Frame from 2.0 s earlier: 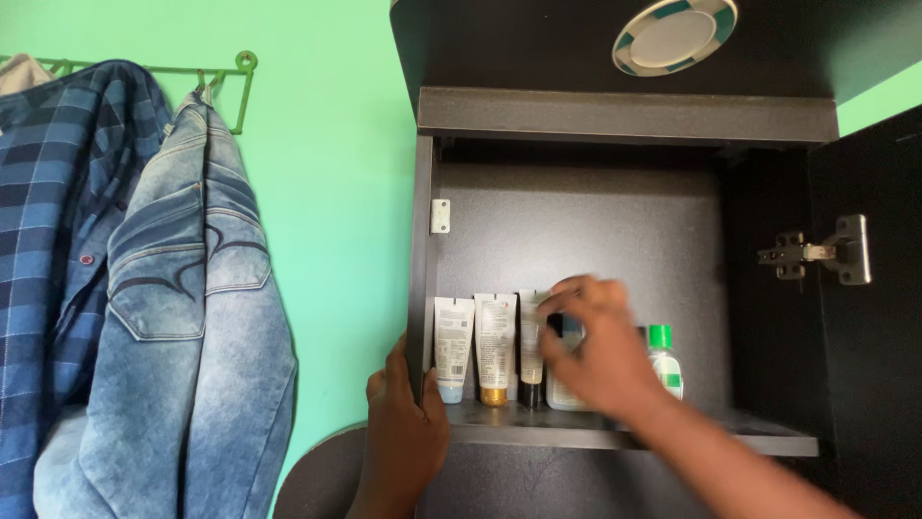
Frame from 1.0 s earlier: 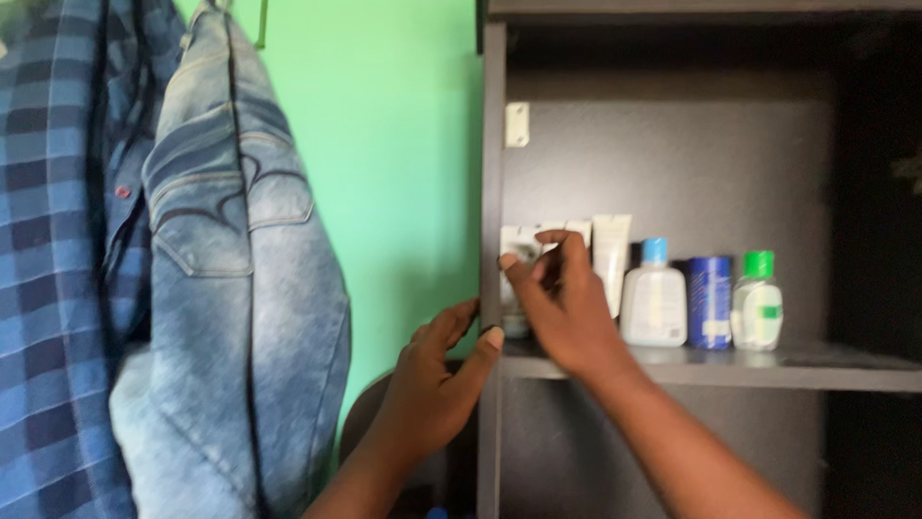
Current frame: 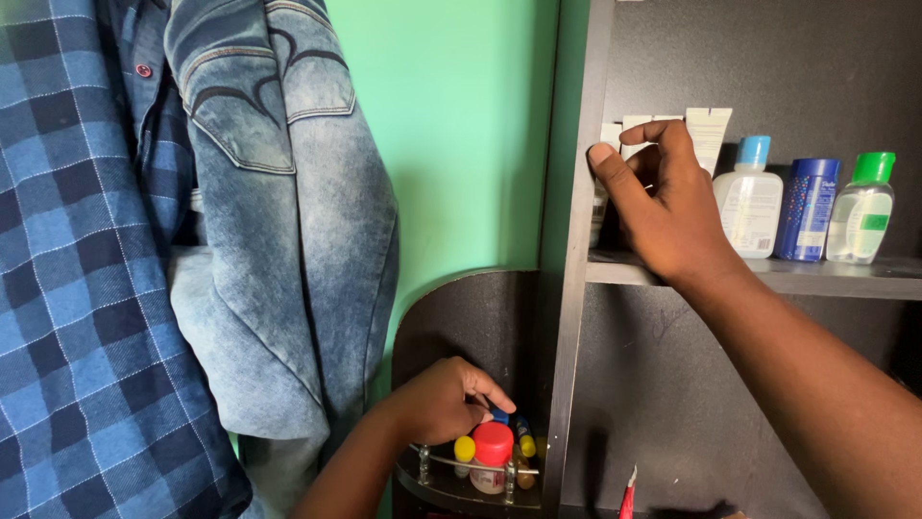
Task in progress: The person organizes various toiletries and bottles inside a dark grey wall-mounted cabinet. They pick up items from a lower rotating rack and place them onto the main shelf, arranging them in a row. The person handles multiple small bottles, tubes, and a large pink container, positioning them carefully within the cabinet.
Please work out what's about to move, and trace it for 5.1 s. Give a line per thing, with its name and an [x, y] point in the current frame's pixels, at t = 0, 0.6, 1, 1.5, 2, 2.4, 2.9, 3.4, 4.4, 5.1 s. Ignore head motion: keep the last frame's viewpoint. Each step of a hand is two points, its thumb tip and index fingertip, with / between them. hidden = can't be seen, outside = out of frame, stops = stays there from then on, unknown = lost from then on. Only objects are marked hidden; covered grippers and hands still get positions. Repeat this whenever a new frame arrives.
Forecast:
small white vial with blue cap: [500, 417] [497, 419] [493, 408] [506, 369] [522, 324] [561, 275] [627, 225] [645, 183] [636, 170] [803, 184]
left hand: [479, 417]/[510, 412] [483, 420]/[509, 407] [484, 397]/[507, 387] [495, 349]/[515, 342] [515, 300]/[534, 291] [564, 244]/[574, 235] [656, 187]/[585, 208] [694, 147]/[616, 181] [606, 143]/[559, 98] [594, 151]/[558, 107]
right hand: [599, 155]/[628, 144] [595, 155]/[620, 149] [596, 157]/[619, 163] [602, 158]/[624, 188] [613, 163]/[628, 184] [626, 175]/[638, 184] [655, 175]/[633, 211] [652, 173]/[619, 173] [623, 183]/[617, 181] [801, 196]/[808, 176]

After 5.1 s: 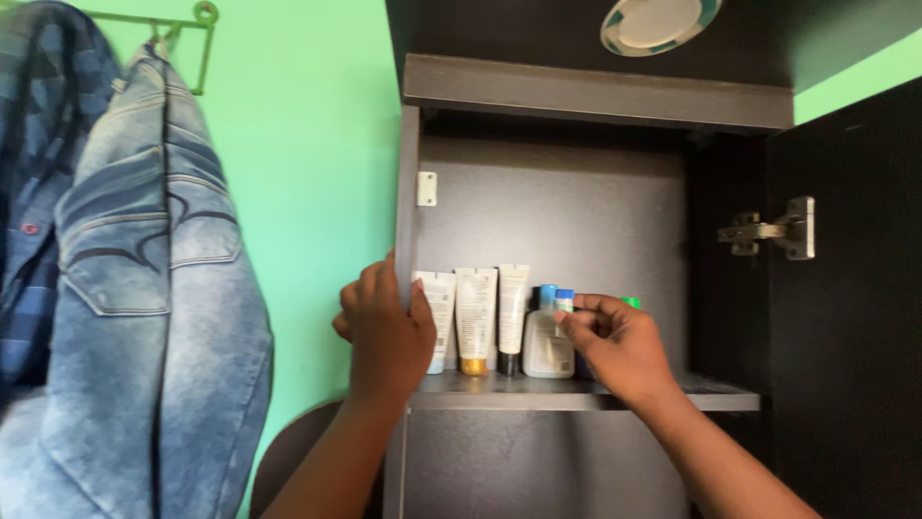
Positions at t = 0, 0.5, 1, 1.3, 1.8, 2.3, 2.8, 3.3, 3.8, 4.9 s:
small white vial with blue cap: [563, 311] [668, 314] [671, 335] [667, 343] [663, 348] [661, 350] [658, 352] [656, 354] [656, 355] hidden
right hand: [562, 320]/[571, 305] [669, 319]/[679, 311] [668, 338]/[685, 333] [665, 344]/[684, 337] [665, 353]/[679, 340] [661, 354]/[678, 344] [661, 357]/[675, 345] [658, 359]/[674, 348] [660, 361]/[675, 351] [597, 305]/[620, 302]

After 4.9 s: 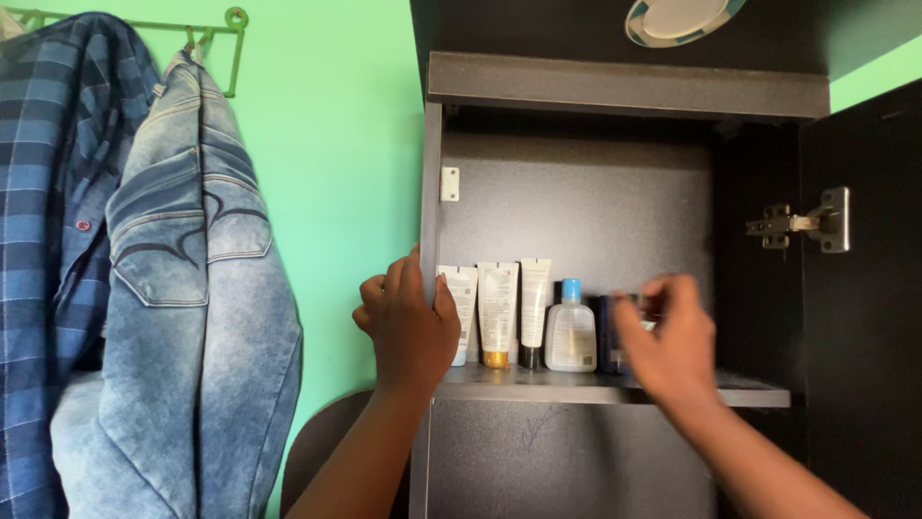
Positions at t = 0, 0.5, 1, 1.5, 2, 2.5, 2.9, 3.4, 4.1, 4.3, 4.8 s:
small white vial with yellow cap: hidden hidden hidden outside outside outside outside [365, 484] [381, 420] [389, 392] [412, 337]
left hand: [442, 288]/[416, 256] [445, 289]/[419, 253] [448, 288]/[420, 244] [408, 396]/[402, 383] outside outside outside/[345, 516] [362, 481]/[375, 455] [382, 408]/[397, 390] [394, 377]/[409, 357] [422, 318]/[426, 303]
right hand: [623, 302]/[648, 300] [486, 298]/[493, 314] [462, 322]/[464, 323] [453, 330]/[462, 330] [452, 329]/[465, 327] [454, 327]/[465, 325] [457, 328]/[464, 326] [454, 334]/[465, 334] stops

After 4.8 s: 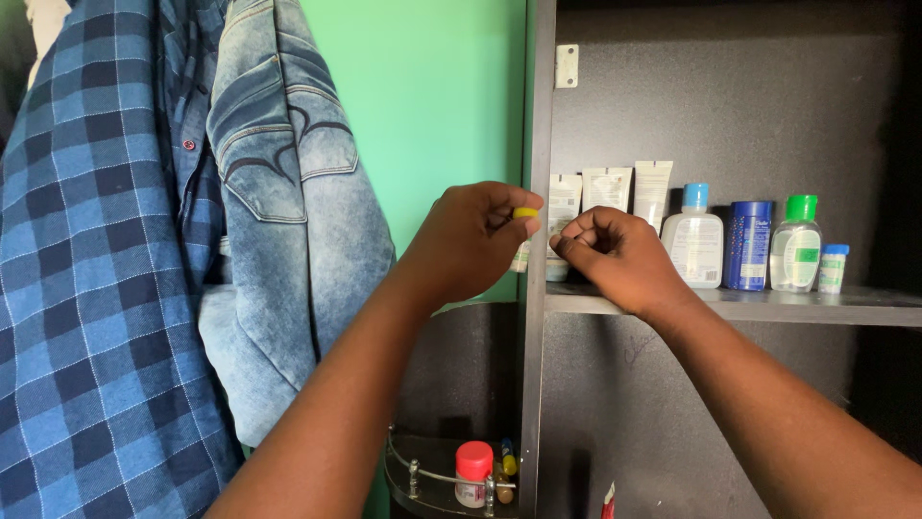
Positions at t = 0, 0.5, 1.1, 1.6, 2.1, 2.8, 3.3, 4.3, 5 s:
small white vial with yellow cap: [521, 241] [549, 218] [578, 207] [577, 216] [577, 224] [593, 229] [730, 232] [876, 247] [865, 263]
left hand: [534, 221]/[534, 206] [563, 208]/[555, 203] [593, 201]/[573, 182] [571, 166]/[542, 138] [555, 172]/[507, 154] [554, 181]/[528, 158] [550, 184]/[525, 161] [546, 186]/[520, 165] [548, 183]/[519, 157]
right hand: [559, 243]/[565, 246] [576, 238]/[566, 236] [585, 234]/[579, 223] [577, 232]/[571, 230] [572, 235]/[570, 247] [588, 238]/[588, 244] [727, 248]/[731, 244] [878, 250]/[878, 243] [870, 274]/[868, 262]

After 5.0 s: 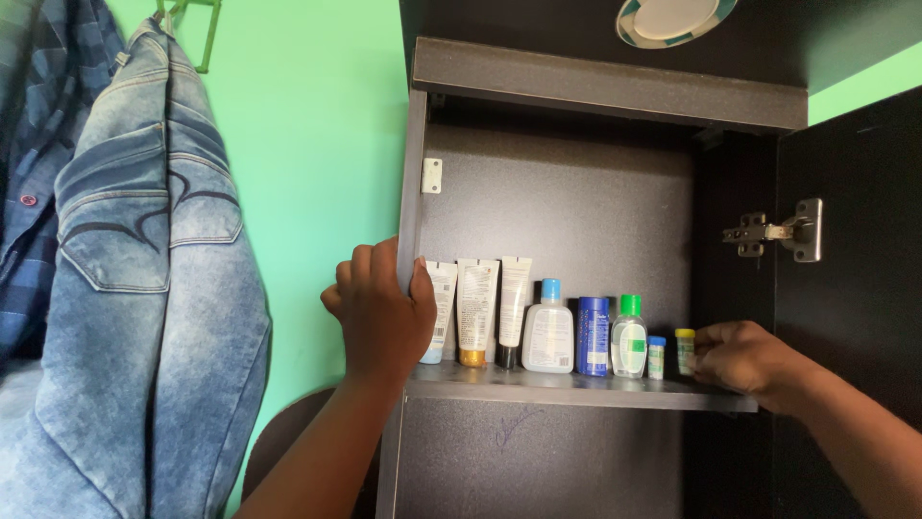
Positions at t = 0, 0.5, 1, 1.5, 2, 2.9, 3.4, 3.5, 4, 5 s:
right hand: [688, 362]/[689, 350] [682, 367]/[684, 358] [680, 368]/[686, 363] [677, 369]/[688, 358] [678, 372]/[681, 367] [680, 369]/[682, 366] [680, 376]/[682, 372] [678, 375]/[685, 367] [664, 383]/[688, 372] [682, 379]/[686, 373]

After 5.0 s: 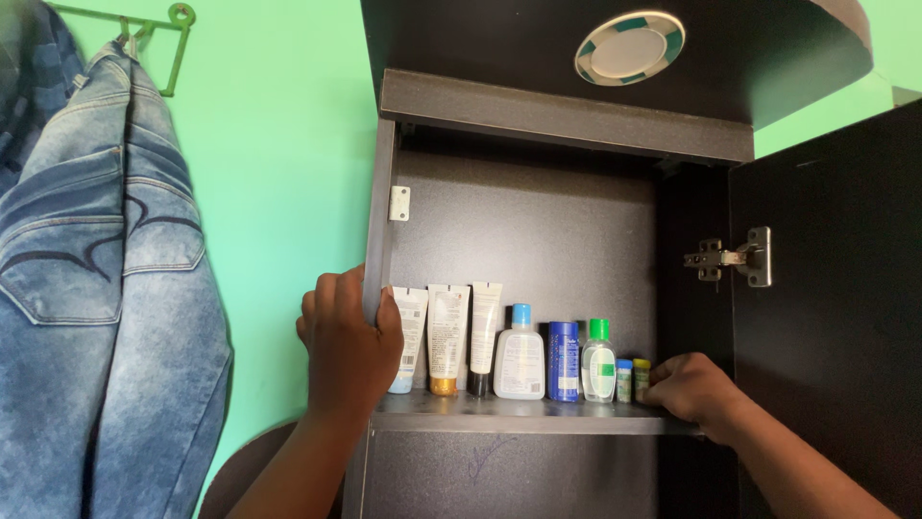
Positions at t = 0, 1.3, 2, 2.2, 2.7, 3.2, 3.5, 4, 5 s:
left hand: [387, 299]/[366, 271] [386, 297]/[365, 271] [378, 300]/[356, 272] [379, 303]/[355, 272] [378, 301]/[358, 271] [384, 304]/[363, 273] [381, 299]/[363, 272] [307, 418]/[293, 422] outside
right hand: [642, 396]/[646, 390] [608, 380]/[618, 366] [395, 356]/[387, 355] [419, 320]/[410, 321] [391, 309]/[383, 320] [411, 305]/[400, 309] [401, 302]/[393, 305] [357, 324]/[379, 287] [349, 327]/[374, 289]

